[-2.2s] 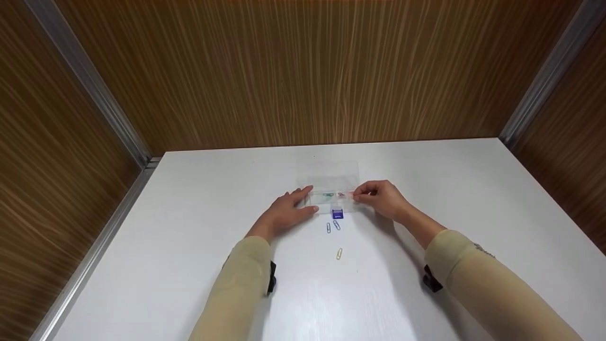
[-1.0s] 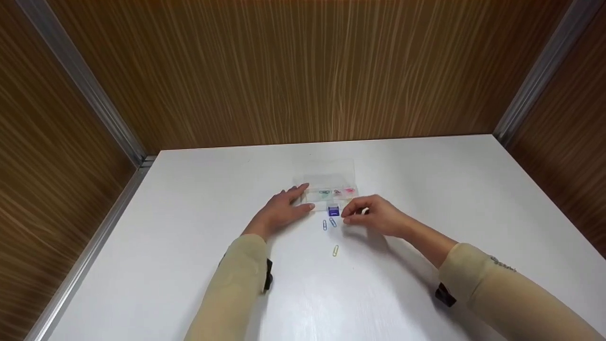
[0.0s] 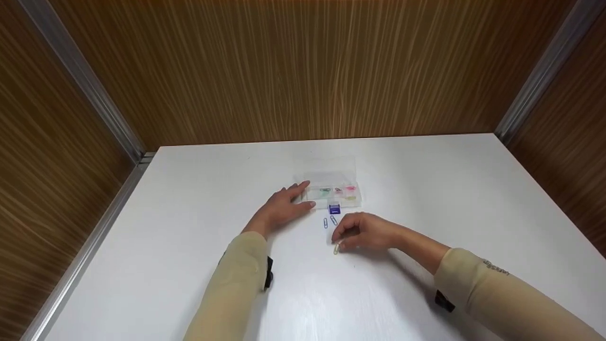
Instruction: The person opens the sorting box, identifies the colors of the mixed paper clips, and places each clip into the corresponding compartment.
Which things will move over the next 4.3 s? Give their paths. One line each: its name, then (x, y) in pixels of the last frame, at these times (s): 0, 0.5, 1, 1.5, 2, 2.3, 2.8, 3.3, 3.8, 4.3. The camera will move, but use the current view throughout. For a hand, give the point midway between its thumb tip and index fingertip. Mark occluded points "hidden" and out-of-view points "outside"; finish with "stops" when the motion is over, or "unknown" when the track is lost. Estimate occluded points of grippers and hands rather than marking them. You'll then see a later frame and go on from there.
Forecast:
yellow paper clip: (336, 249) (336, 249) (336, 248) (337, 248) (336, 250) (336, 251) (336, 250) (336, 245) (346, 205) (350, 193)
right hand: (341, 243) (341, 245) (340, 246) (342, 246) (343, 246) (343, 247) (344, 246) (344, 239) (352, 203) (357, 190)

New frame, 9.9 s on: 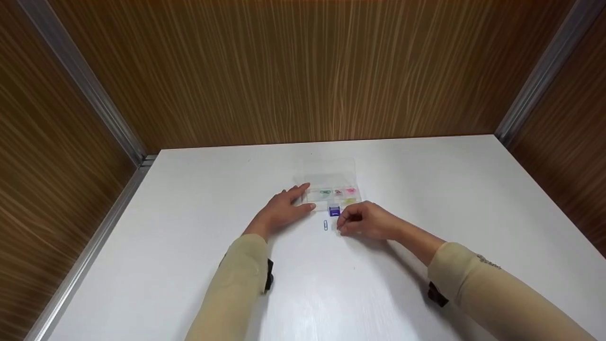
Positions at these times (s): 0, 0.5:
blue paper clip: (339, 230) (341, 217)
right hand: (344, 227) (347, 214)

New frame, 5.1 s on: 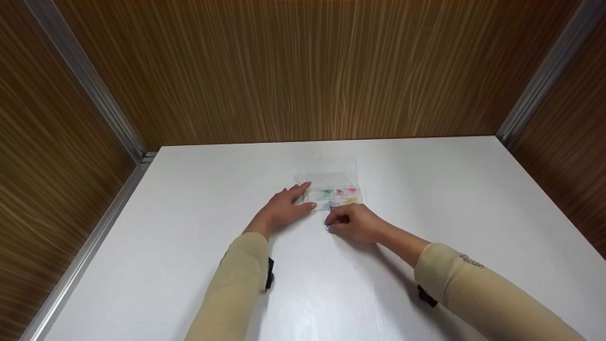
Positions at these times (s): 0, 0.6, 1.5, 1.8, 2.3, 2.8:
blue paper clip: (328, 228) (328, 230) (330, 232) (331, 232) (334, 210) (331, 194)
right hand: (333, 227) (335, 229) (337, 230) (337, 229) (341, 209) (339, 191)

